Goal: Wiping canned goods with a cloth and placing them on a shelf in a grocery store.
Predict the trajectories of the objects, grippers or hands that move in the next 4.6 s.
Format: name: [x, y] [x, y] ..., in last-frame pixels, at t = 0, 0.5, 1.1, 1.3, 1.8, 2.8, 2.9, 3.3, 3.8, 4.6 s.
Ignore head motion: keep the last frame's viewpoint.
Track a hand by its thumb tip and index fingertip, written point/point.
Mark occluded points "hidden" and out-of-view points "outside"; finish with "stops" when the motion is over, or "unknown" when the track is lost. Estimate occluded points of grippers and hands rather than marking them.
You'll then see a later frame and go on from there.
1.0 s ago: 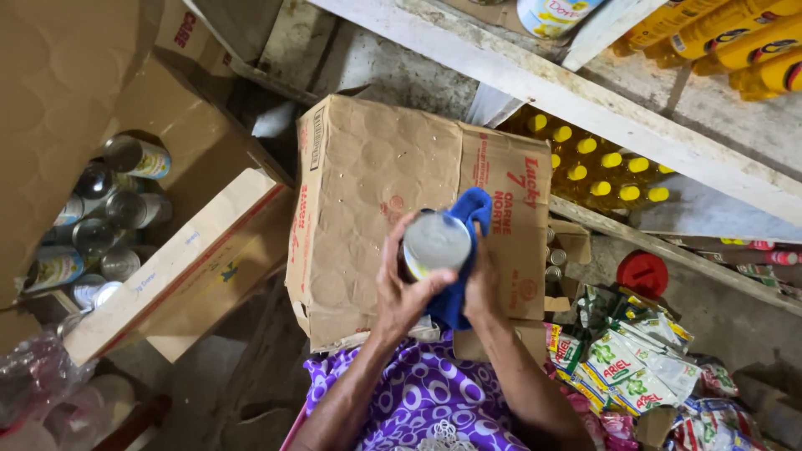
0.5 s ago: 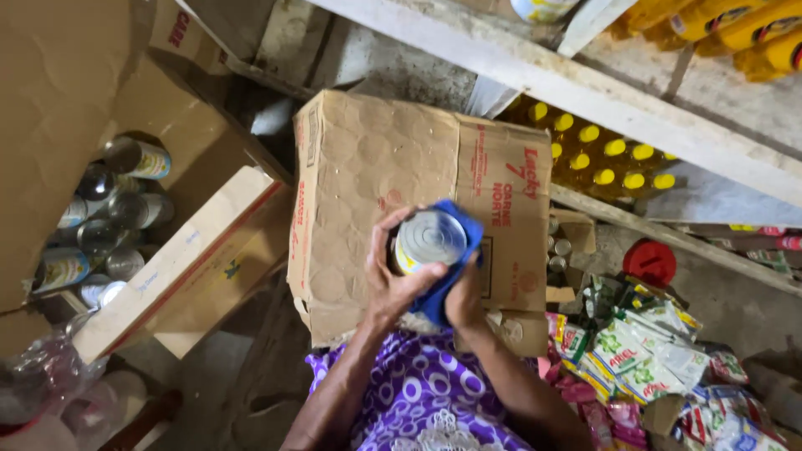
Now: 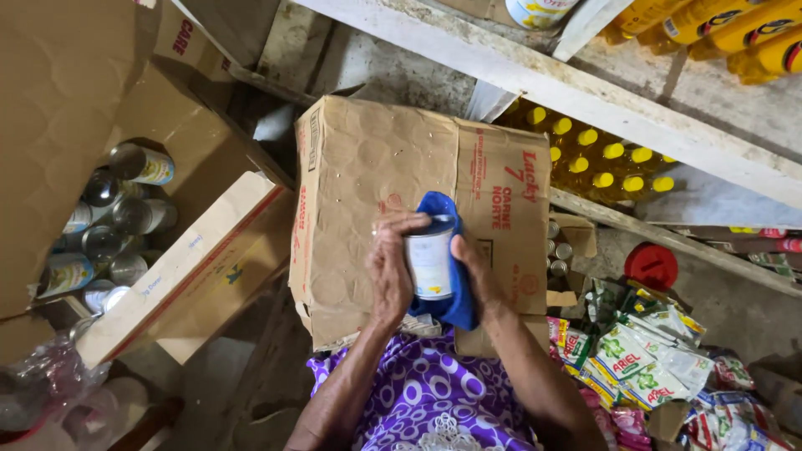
tin can with light blue and white label: [430, 258] [444, 245] [435, 260] [435, 280] [408, 248] [411, 246] [408, 247] [417, 256] [437, 270] [456, 275]
blue cloth: [457, 266] [471, 264] [444, 288] [445, 262] [463, 272] [474, 264] [479, 258] [459, 251] [482, 272] [528, 310]
left hand: [378, 229]/[424, 220] [471, 281]/[428, 212] [457, 298]/[437, 231] [460, 299]/[444, 237] [441, 261]/[392, 214] [433, 260]/[398, 215] [433, 267]/[394, 215] [437, 272]/[406, 223] [455, 301]/[430, 232] [491, 314]/[458, 243]
right hand: [452, 244]/[431, 214] [492, 220]/[458, 223] [447, 316]/[424, 284] [462, 275]/[432, 252] [477, 243]/[480, 219] [490, 225]/[474, 214] [524, 213]/[491, 211] [432, 274]/[404, 264] [484, 223]/[463, 207] [550, 308]/[543, 302]

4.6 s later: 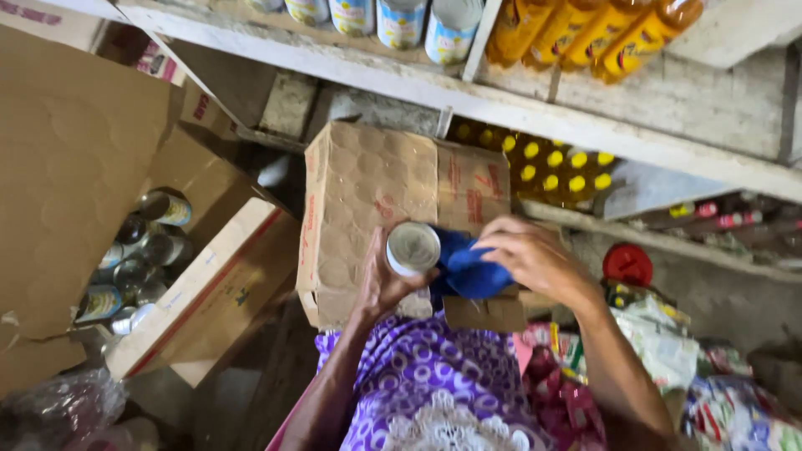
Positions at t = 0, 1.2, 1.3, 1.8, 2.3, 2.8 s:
tin can with light blue and white label: [412, 249] [387, 200] [387, 193] [395, 192] [394, 187] [411, 182]
blue cloth: [469, 267] [452, 217] [416, 203] [417, 210] [412, 219] [432, 212]
left hand: [443, 278]/[412, 224] [334, 183]/[373, 172] [345, 182]/[382, 174] [376, 182]/[390, 171] [366, 169]/[380, 174] [389, 165]/[397, 159]
right hand: [485, 263]/[479, 258] [473, 213]/[469, 211] [416, 247]/[402, 235] [401, 144]/[382, 122] [396, 189]/[405, 153] [425, 141]/[413, 140]

